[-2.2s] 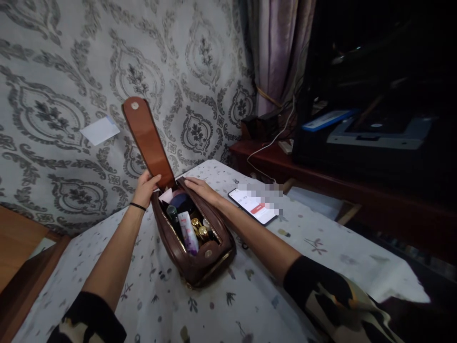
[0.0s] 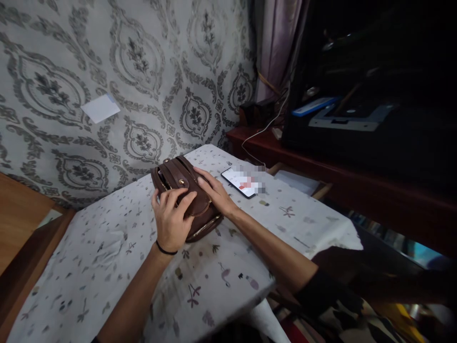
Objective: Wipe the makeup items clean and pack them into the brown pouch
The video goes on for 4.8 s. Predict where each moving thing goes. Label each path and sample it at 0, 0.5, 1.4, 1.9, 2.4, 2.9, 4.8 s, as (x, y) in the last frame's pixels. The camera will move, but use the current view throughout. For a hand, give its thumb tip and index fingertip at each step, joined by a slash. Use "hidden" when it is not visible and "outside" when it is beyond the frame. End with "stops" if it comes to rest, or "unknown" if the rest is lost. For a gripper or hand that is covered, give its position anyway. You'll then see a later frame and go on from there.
left hand: (191, 205)/(197, 194) (185, 200)/(193, 192) (189, 198)/(195, 193) (187, 203)/(196, 195) (186, 216)/(200, 201) (159, 190)/(149, 174) unknown
right hand: (197, 177)/(189, 167) (198, 177)/(190, 167) (202, 184)/(196, 168) (199, 206)/(198, 173) (210, 197)/(201, 173) (185, 167)/(188, 155) (184, 183)/(181, 173)

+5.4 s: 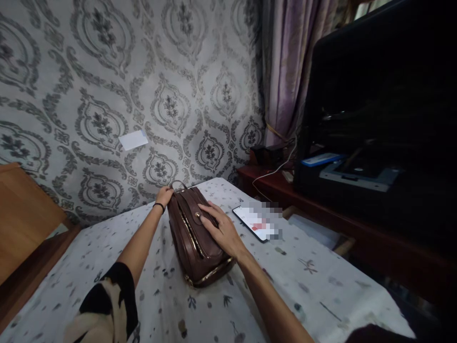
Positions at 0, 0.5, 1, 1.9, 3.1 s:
left hand: (177, 188)/(174, 188) (188, 184)/(186, 184) (187, 178)/(185, 177) (175, 186)/(173, 185) (188, 179)/(185, 178)

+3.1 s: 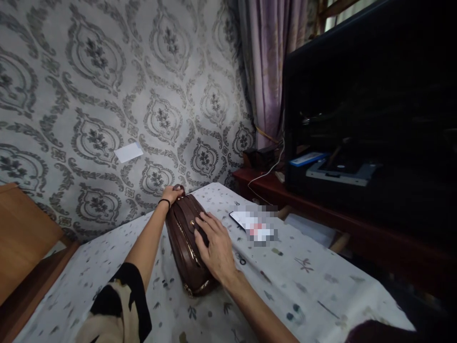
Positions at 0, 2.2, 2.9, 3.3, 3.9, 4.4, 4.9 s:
left hand: (184, 187)/(181, 186) (180, 188)/(179, 189) (185, 187)/(184, 190) (181, 195)/(177, 193) (174, 198)/(171, 203) (184, 200)/(181, 195) (188, 193)/(184, 197)

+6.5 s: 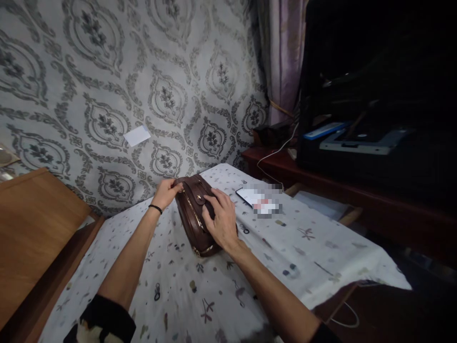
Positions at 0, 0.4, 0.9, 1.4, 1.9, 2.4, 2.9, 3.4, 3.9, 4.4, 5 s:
right hand: (206, 206)/(203, 198) (206, 211)/(201, 199) (207, 213)/(200, 202) (207, 213)/(201, 203) (194, 222)/(204, 201) (195, 222)/(204, 201) (204, 220)/(212, 200) (214, 224)/(219, 202) (213, 223)/(218, 202) (220, 219)/(218, 223) (220, 221)/(214, 212)

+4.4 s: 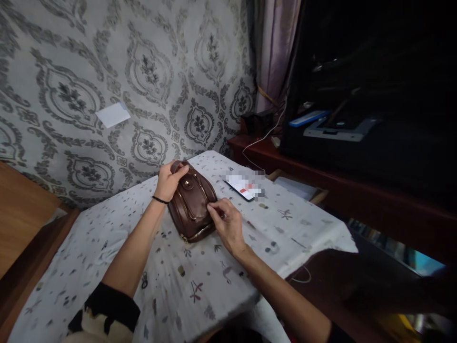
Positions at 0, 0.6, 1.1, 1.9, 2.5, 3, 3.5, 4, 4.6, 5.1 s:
left hand: (191, 166)/(184, 172) (191, 167)/(185, 173) (195, 208)/(199, 181) (174, 180)/(176, 179) (173, 179)/(166, 191) (184, 181)/(180, 185) (195, 168)/(191, 175) (197, 173)/(192, 178) (181, 184)/(178, 187) (181, 184)/(181, 184)
right hand: (210, 205)/(208, 209) (210, 206)/(204, 197) (209, 206)/(204, 198) (199, 216)/(191, 208) (198, 216)/(189, 209) (198, 215)/(200, 200) (200, 214)/(198, 203) (201, 213)/(200, 203) (197, 217)/(195, 206) (197, 217)/(194, 206)

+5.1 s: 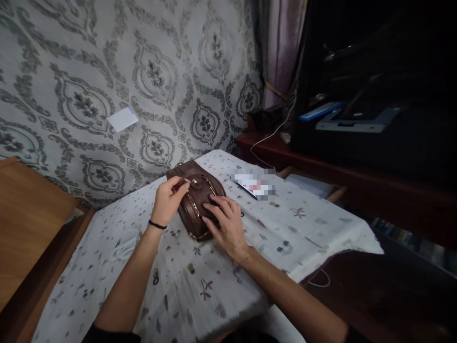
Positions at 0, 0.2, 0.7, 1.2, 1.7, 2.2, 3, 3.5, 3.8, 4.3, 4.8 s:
left hand: (188, 183)/(189, 183) (186, 186)/(189, 187) (191, 200)/(198, 199) (207, 187)/(209, 175) (204, 176)/(203, 181) (208, 183)/(206, 188) (212, 187)/(209, 193) (209, 185)/(206, 192) (211, 185)/(207, 192) (213, 198)/(215, 195) (209, 206)/(212, 199)
right hand: (205, 216)/(202, 205) (205, 215)/(202, 205) (205, 215)/(203, 205) (218, 207)/(216, 200) (217, 203)/(225, 194) (217, 203)/(224, 195) (212, 205)/(223, 195) (215, 207)/(223, 196) (214, 205)/(223, 195) (214, 205)/(224, 195) (221, 202)/(224, 196)

